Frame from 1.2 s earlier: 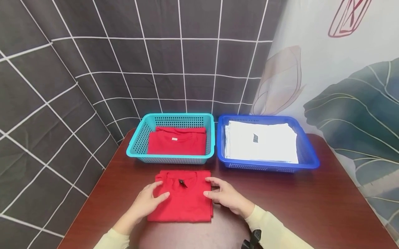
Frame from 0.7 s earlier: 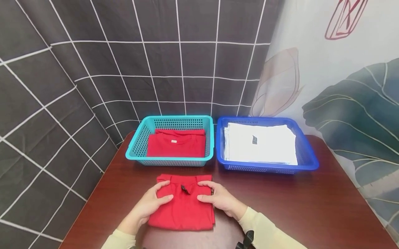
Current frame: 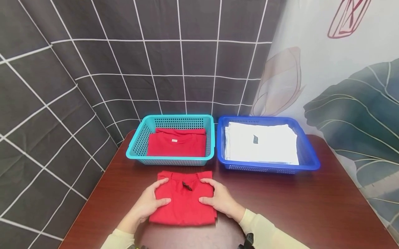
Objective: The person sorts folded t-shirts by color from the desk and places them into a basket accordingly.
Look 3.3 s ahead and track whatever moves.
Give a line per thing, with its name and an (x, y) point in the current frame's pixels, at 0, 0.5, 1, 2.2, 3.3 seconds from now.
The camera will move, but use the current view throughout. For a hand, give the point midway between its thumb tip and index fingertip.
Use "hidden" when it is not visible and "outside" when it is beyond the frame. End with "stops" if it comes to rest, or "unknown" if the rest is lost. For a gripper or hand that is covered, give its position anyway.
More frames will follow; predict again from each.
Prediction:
folded red t-shirt with black tag: (184, 199) (184, 198) (185, 180) (180, 135) (178, 142)
left hand: (171, 190) (169, 187) (170, 171) (168, 126) (167, 135)
right hand: (202, 191) (204, 189) (206, 174) (198, 127) (190, 136)

